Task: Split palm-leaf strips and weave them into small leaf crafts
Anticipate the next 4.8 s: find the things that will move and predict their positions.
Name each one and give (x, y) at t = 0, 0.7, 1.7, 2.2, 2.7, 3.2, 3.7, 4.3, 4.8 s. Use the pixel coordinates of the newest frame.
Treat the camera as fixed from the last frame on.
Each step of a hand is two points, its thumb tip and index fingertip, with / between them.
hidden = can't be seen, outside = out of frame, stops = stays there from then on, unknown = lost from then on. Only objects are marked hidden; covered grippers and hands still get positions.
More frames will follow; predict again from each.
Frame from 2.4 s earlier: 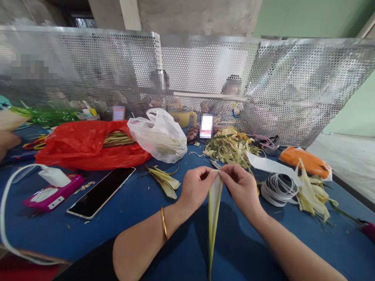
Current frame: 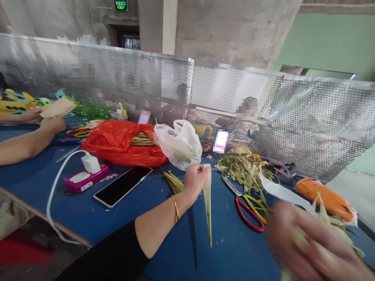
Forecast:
bunch of split palm-leaf strips: (208, 201) (230, 234) (221, 232) (220, 231) (218, 233) (223, 233) (222, 230) (219, 227) (212, 207)
left hand: (208, 167)/(208, 174) (234, 191)/(233, 197) (231, 189)/(230, 195) (226, 186)/(227, 191) (226, 189)/(227, 192) (227, 187)/(227, 191) (237, 189)/(232, 196) (236, 189)/(232, 194) (214, 169)/(213, 176)
right hand: (274, 227)/(263, 215) (234, 191)/(234, 196) (230, 192)/(234, 198) (231, 192)/(233, 199) (225, 194)/(229, 199) (232, 193)/(233, 199) (235, 191)/(233, 195) (234, 191)/(233, 195) (233, 253)/(221, 247)

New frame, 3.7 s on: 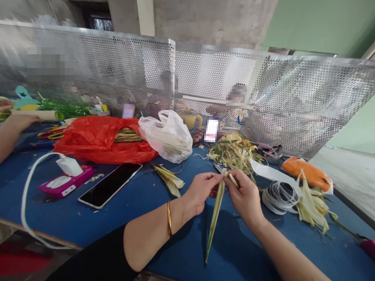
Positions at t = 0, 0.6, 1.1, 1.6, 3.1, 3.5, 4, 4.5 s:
bunch of split palm-leaf strips: (215, 214) (212, 212) (204, 195) (200, 184) (194, 196) (193, 195) (197, 192) (203, 196)
left hand: (228, 174)/(224, 182) (227, 175)/(223, 180) (205, 158)/(204, 164) (203, 151)/(201, 157) (213, 164)/(211, 174) (220, 171)/(214, 174) (220, 167)/(212, 175) (219, 168)/(220, 179)
right hand: (226, 176)/(225, 180) (225, 177)/(225, 181) (225, 234)/(213, 232) unknown

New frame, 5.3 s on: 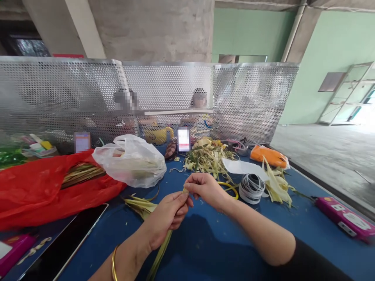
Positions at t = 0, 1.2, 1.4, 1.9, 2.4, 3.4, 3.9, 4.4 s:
bunch of split palm-leaf strips: (168, 233) (164, 186) (164, 181) (116, 159) (146, 164) (152, 162) (151, 165) (136, 159)
pale yellow palm leaf: hidden hidden hidden hidden (156, 186) (158, 189) (156, 194) (145, 191)
left hand: (192, 192)/(190, 205) (169, 184)/(168, 186) (168, 183)/(168, 187) (134, 167)/(135, 170) (152, 175)/(156, 175) (168, 181)/(160, 184) (166, 179)/(159, 182) (152, 174)/(150, 175)
right hand: (185, 185)/(187, 189) (175, 217)/(172, 214) (198, 198)/(191, 195) (176, 208)/(168, 207) (164, 184)/(164, 188) (166, 174)/(172, 178) (165, 178)/(165, 175) (189, 152)/(195, 156)

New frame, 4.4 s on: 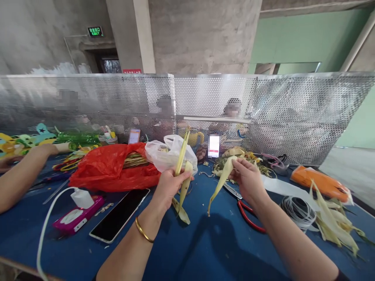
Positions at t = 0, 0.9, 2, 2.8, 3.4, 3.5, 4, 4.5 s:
bunch of split palm-leaf strips: (182, 156) (184, 163) (205, 143) (213, 154) (220, 166) (224, 171) stops
pale yellow palm leaf: (185, 186) (188, 190) (220, 169) (226, 177) (223, 185) (226, 188) (227, 189) (229, 188)
tapered yellow-green palm leaf: (222, 180) (214, 192) (224, 205) stops
left hand: (193, 172)/(189, 173) (196, 176)/(188, 177) (219, 154)/(213, 158) (222, 169)/(215, 169) (222, 182)/(215, 184) (225, 186)/(219, 186) (232, 190)/(228, 191) (230, 189)/(226, 191)
right hand: (230, 159)/(233, 163) (217, 171)/(219, 176) (247, 181)/(248, 186) (232, 184)/(236, 188) (234, 186)/(234, 190) (233, 187)/(233, 191) (230, 186)/(236, 192) (233, 182)/(231, 181)

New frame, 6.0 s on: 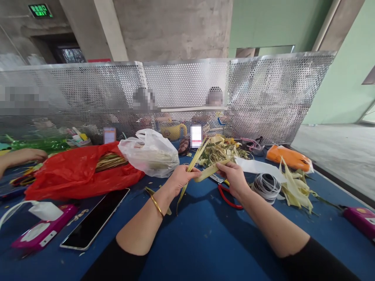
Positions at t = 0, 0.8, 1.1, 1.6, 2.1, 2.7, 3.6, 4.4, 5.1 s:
bunch of split palm-leaf strips: (195, 158) (191, 167) (189, 156) (195, 155) (179, 146) (166, 147) (198, 156) (198, 157) (183, 150)
pale yellow palm leaf: (210, 170) (250, 149) hidden hidden hidden hidden hidden hidden hidden
tapered yellow-green palm leaf: (181, 195) (180, 191) (190, 179) (198, 194) (189, 180) (175, 176) (192, 201) (193, 206) (177, 176)
left hand: (204, 174)/(200, 174) (188, 181)/(182, 179) (200, 171)/(194, 172) (207, 169)/(201, 172) (191, 159)/(188, 162) (181, 155)/(178, 155) (208, 172)/(205, 173) (208, 173)/(205, 176) (193, 163)/(191, 164)
right hand: (215, 162)/(218, 166) (255, 152)/(250, 148) (216, 162)/(216, 169) (201, 173)/(203, 169) (195, 186)/(201, 188) (195, 193)/(205, 195) (204, 173)/(208, 173) (206, 171)/(210, 177) (208, 167)/(211, 173)

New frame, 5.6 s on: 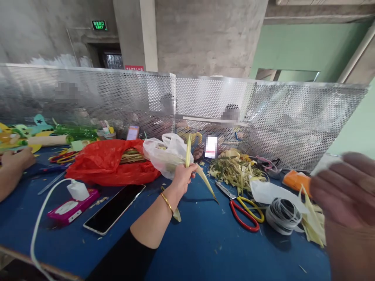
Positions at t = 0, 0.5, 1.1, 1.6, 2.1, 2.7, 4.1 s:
bunch of split palm-leaf strips: (188, 154) (193, 158) (200, 174) (212, 184) (213, 188) (220, 191) (197, 177)
tapered yellow-green palm leaf: (205, 180) (208, 189) (212, 188) (208, 207) (208, 207) (218, 204) (201, 194)
left hand: (200, 165)/(197, 166) (208, 170)/(204, 174) (206, 179)/(211, 180) (221, 194)/(224, 200) (221, 196)/(221, 204) (225, 194)/(226, 212) (195, 173)/(202, 181)
right hand: (339, 181)/(313, 184) (207, 184)/(207, 184) (223, 184)/(217, 189) (219, 199)/(218, 205) (218, 201)/(217, 201) (228, 193)/(231, 198) (209, 200)/(203, 201)

